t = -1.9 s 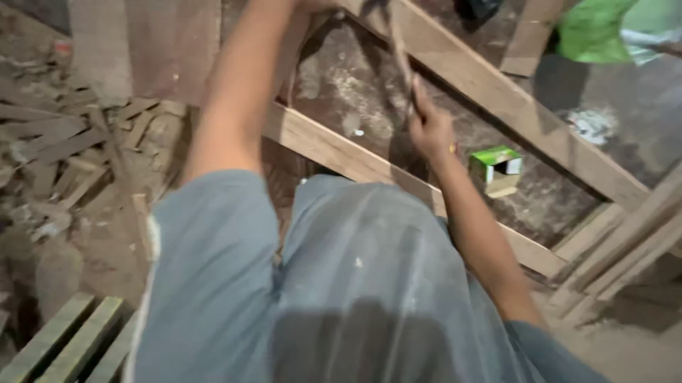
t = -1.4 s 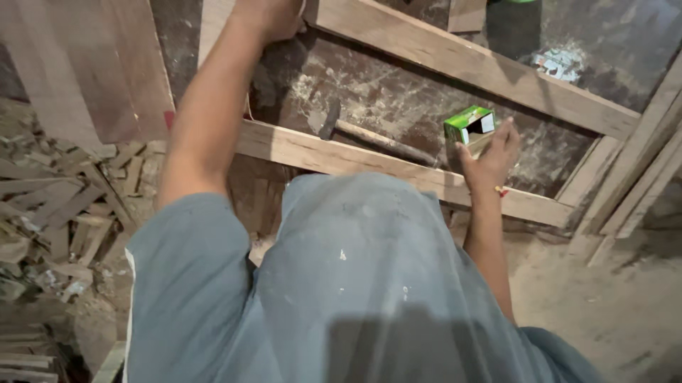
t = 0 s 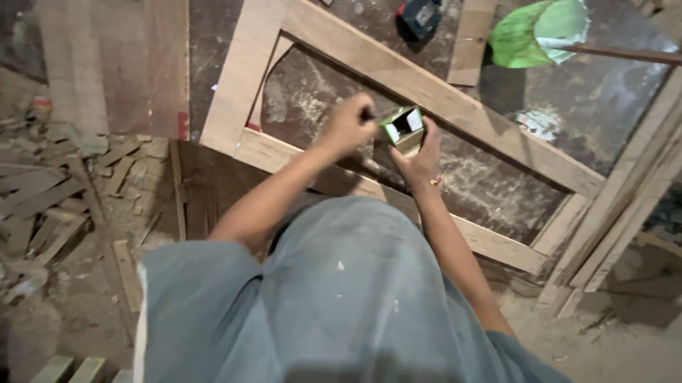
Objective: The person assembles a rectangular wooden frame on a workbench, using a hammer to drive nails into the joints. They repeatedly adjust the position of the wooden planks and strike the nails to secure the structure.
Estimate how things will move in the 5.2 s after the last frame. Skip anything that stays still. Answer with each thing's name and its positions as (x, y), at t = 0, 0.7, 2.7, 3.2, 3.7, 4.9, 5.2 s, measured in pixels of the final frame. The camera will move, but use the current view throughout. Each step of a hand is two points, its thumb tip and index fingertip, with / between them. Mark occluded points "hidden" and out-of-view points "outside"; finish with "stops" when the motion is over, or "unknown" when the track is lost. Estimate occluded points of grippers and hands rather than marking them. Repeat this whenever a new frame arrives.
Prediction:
wooden-handled hammer: (375, 167) (375, 167) (447, 88) (372, 71) (382, 88) (399, 184) (413, 195)
small green cardboard nail box: (403, 129) (524, 91) (524, 91) (524, 91) (524, 91) (487, 114) (483, 109)
left hand: (371, 121)/(369, 113) (316, 81)/(317, 72) unknown
right hand: (393, 146)/(427, 117) (495, 114)/(544, 126) (404, 124)/(407, 125) (384, 113)/(393, 115) (384, 138)/(394, 142) (427, 210)/(437, 204) (433, 212)/(442, 207)

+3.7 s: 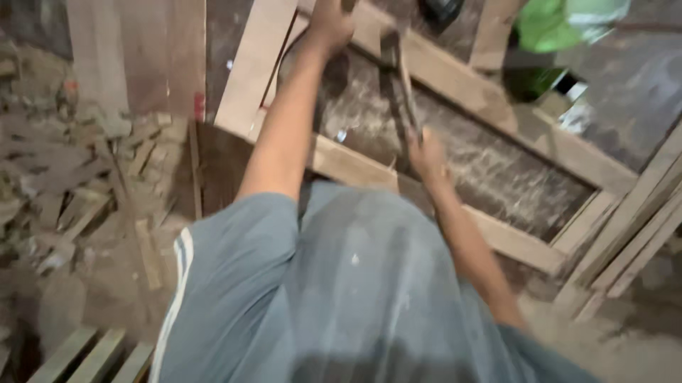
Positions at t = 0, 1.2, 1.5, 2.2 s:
wooden-handled hammer: (406, 87) (425, 187) (438, 199) (414, 175)
small green cardboard nail box: (556, 90) (515, 115) (510, 111) (543, 118)
right hand: (407, 137)/(417, 141) (448, 212)/(459, 206) (455, 214)/(464, 209) (439, 208)/(452, 202)

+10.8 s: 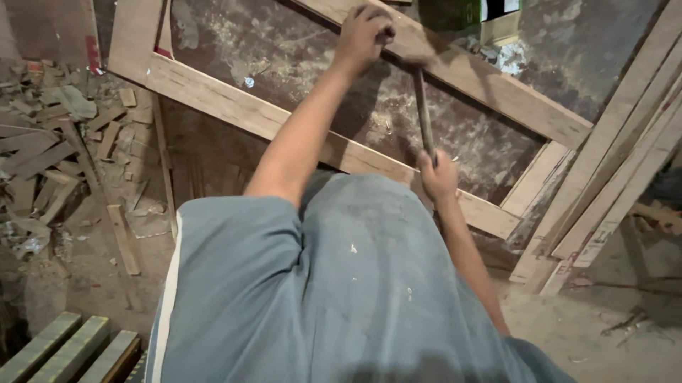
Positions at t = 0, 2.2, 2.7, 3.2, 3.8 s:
wooden-handled hammer: (423, 112) (430, 81) (438, 129) (468, 185) (470, 175)
small green cardboard nail box: (490, 13) (490, 13) (490, 13) (499, 15) (437, 117)
right hand: (422, 154)/(428, 158) (424, 124)/(431, 127) (428, 169)/(435, 174) (451, 213)/(455, 215) (453, 207)/(461, 216)

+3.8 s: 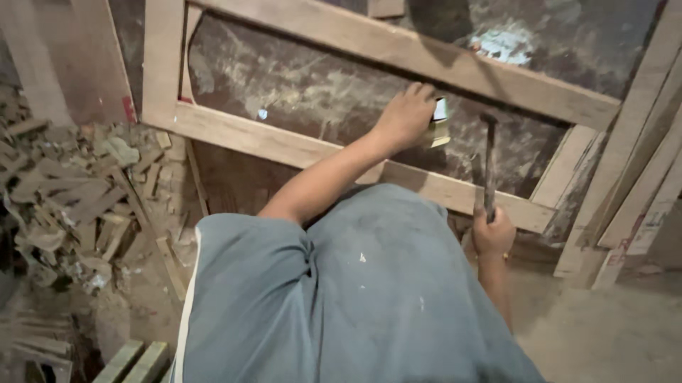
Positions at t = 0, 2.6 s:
wooden-handled hammer: (490, 170) (362, 70)
small green cardboard nail box: (436, 117) (411, 109)
left hand: (426, 124)/(425, 112) (319, 25)/(314, 24)
right hand: (476, 205)/(486, 213) (358, 106)/(367, 107)

